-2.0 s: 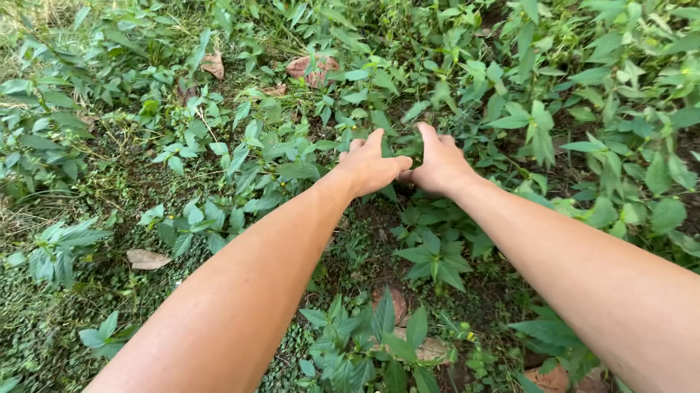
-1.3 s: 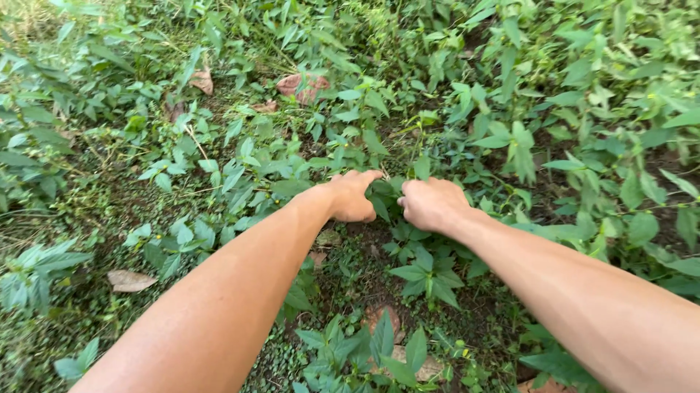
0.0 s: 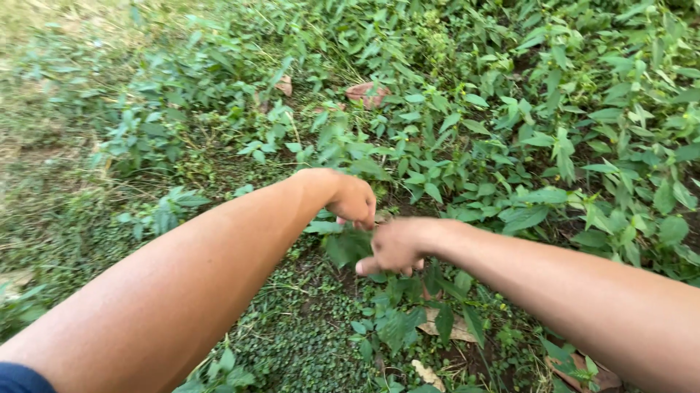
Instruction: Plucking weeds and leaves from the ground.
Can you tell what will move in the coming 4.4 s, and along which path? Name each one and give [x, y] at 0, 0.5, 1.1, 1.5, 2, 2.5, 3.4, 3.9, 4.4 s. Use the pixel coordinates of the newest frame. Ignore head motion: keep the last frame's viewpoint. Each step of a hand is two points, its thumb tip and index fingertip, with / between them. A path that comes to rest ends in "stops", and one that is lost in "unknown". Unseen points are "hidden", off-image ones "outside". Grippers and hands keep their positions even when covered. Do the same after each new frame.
leafy weed with long pointed leaves: [416, 311] [416, 311] [416, 311] [416, 311] [416, 311] [416, 311] [400, 379] [434, 342] [442, 336]
left hand: [367, 225]/[368, 228] [323, 292]/[314, 283] [312, 325]/[301, 308] [291, 329]/[292, 314] [315, 272]/[318, 267] [329, 314]/[344, 276] [288, 295]/[304, 290] [290, 307]/[298, 304] [264, 325]/[271, 310]
right hand: [359, 272]/[401, 273] [379, 322]/[382, 316] [371, 328]/[381, 318] [362, 317]/[368, 307] [340, 276]/[347, 262] [392, 343]/[390, 316] [375, 327]/[383, 330] [370, 322]/[381, 324] [378, 317]/[382, 321]

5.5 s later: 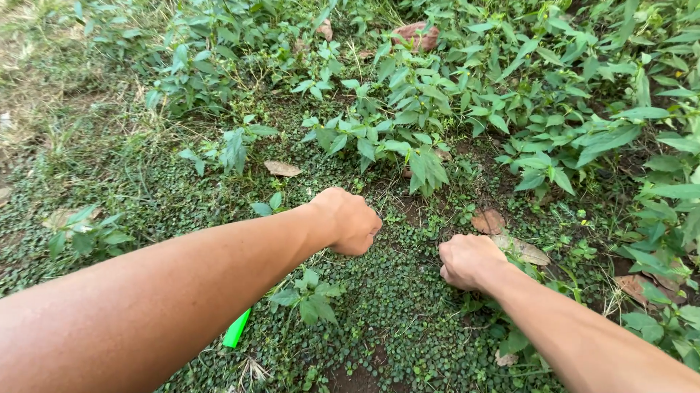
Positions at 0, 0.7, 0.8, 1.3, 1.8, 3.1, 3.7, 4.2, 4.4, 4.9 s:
leafy weed with long pointed leaves: [505, 311] [473, 304] [476, 302] [518, 291] [457, 212] hidden hidden hidden hidden hidden
small rosette-shaped weed: [308, 297] [308, 297] [308, 297] [308, 297] [308, 297] [308, 297] [308, 297] [308, 297] [308, 297] [330, 300]
left hand: [364, 237]/[361, 239] [402, 272]/[393, 260] [405, 272]/[397, 265] [418, 255]/[409, 253] [401, 213]/[391, 211] [295, 135]/[295, 141] [255, 150]/[247, 141] [251, 211]/[266, 214] [272, 217]/[264, 226] [278, 271]/[266, 270]
right hand: [449, 271]/[462, 268] [455, 275]/[460, 272] [444, 270]/[462, 270] [457, 258]/[473, 267] [449, 198]/[458, 202] [326, 140]/[329, 86] [282, 173]/[272, 130] [286, 214]/[292, 204] [281, 244]/[288, 227] [294, 312]/[320, 292]

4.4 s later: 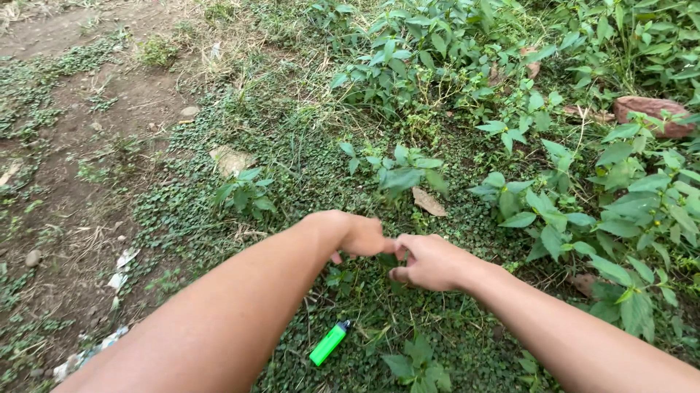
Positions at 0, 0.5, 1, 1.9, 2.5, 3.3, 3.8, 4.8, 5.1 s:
small rosette-shaped weed: [418, 367] [427, 380] [420, 384] outside [397, 367] [405, 370] [403, 367] [419, 383] [406, 366]
left hand: [397, 248]/[378, 245] [374, 301]/[358, 286] [375, 344]/[363, 323] [343, 348]/[348, 338] [376, 368]/[374, 343] [379, 377]/[373, 359] [389, 362]/[389, 348] [395, 369]/[404, 339] [404, 360]/[409, 348]
right hand: [392, 279]/[404, 262] [375, 356]/[405, 347] [408, 380]/[415, 354] [428, 363]/[440, 374] [418, 380]/[430, 383] [419, 377]/[443, 383] [411, 378]/[429, 383] [398, 339]/[404, 365] [408, 346]/[426, 346]

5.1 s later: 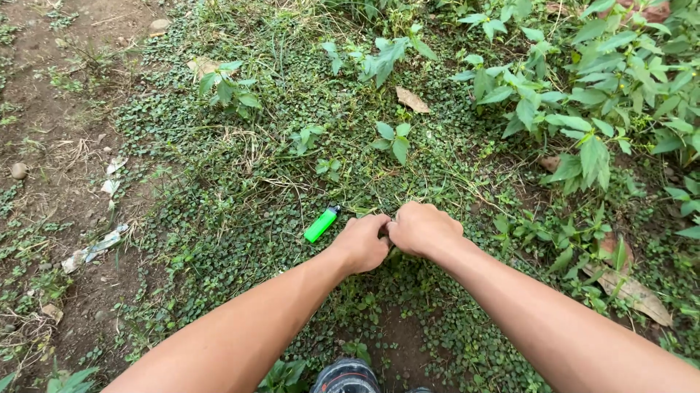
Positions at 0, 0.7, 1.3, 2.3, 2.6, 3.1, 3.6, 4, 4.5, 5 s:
small rosette-shaped weed: [388, 235] [380, 213] hidden hidden hidden hidden hidden hidden hidden hidden
broad-leaved blue-green weed: [390, 56] [390, 56] [390, 56] [390, 56] [390, 56] [390, 56] [390, 56] [358, 73] [360, 88] [356, 49]
left hand: [387, 239]/[392, 232] [391, 222]/[400, 245] [367, 222]/[353, 178] [387, 149]/[364, 108] [387, 135]/[383, 133] [351, 86]/[355, 64] [344, 70]/[315, 42] [346, 98]/[334, 62] [363, 107]/[365, 106] [365, 66]/[370, 89]
right hand: [390, 227]/[407, 230] [401, 192]/[406, 202] [384, 237]/[390, 202] [397, 142]/[413, 101] [394, 141]/[404, 93] [386, 120]/[400, 74] [354, 73]/[376, 39] [362, 82]/[385, 91] [359, 80]/[369, 94] [361, 55]/[370, 70]

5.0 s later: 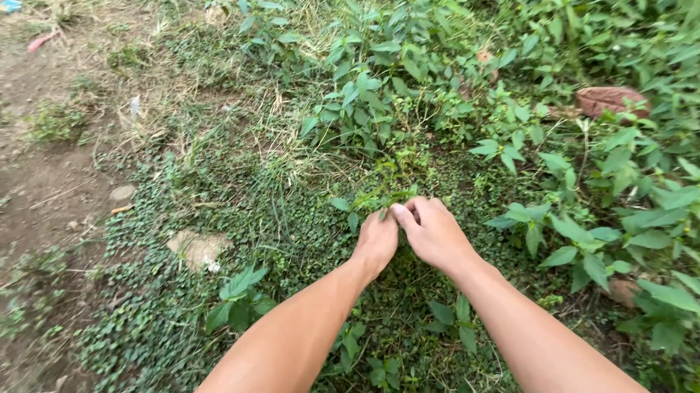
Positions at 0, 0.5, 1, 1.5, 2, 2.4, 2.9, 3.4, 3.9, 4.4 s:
broad-leaved blue-green weed: [392, 207] [393, 187] [393, 184] [381, 209] [418, 175] [465, 189] stops
left hand: [391, 208]/[399, 227] [395, 203]/[398, 216] [408, 191]/[397, 195] [383, 208]/[368, 197] [358, 178]/[356, 188] [334, 192]/[336, 200] [331, 199]/[337, 211] [340, 203]/[345, 214] [339, 201]/[344, 211] [314, 202]/[325, 203]
right hand: [396, 211]/[403, 217] [407, 206]/[412, 212] [395, 220]/[395, 214] [391, 210]/[389, 228] [437, 182]/[449, 196] [350, 267]/[364, 218] [350, 266]/[349, 246] [350, 259]/[346, 234] [349, 263]/[349, 253] [330, 247]/[323, 252]

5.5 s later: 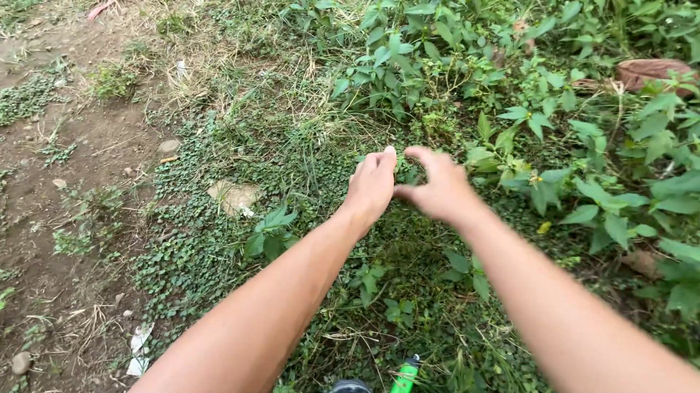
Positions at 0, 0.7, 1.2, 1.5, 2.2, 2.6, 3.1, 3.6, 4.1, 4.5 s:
small oval-leaved weed: [468, 273] [468, 273] [468, 273] [468, 273] [468, 273] [478, 284] [468, 274] [462, 278] [461, 285] hidden
left hand: [389, 148]/[388, 160] [364, 153]/[366, 164] [373, 158]/[372, 167] [375, 157]/[374, 168] [375, 153]/[377, 165] [389, 159]/[389, 186] [398, 170]/[396, 183] [399, 168]/[398, 182] [403, 176]/[400, 189] [416, 180]/[412, 191]
right hand: [393, 192]/[408, 150] [367, 217]/[373, 197] [365, 232]/[393, 223] [384, 231]/[398, 235] [462, 150]/[484, 157] [448, 297]/[486, 289] [452, 272]/[477, 262] [470, 275]/[470, 274] [454, 274]/[472, 283] [475, 97]/[492, 113]

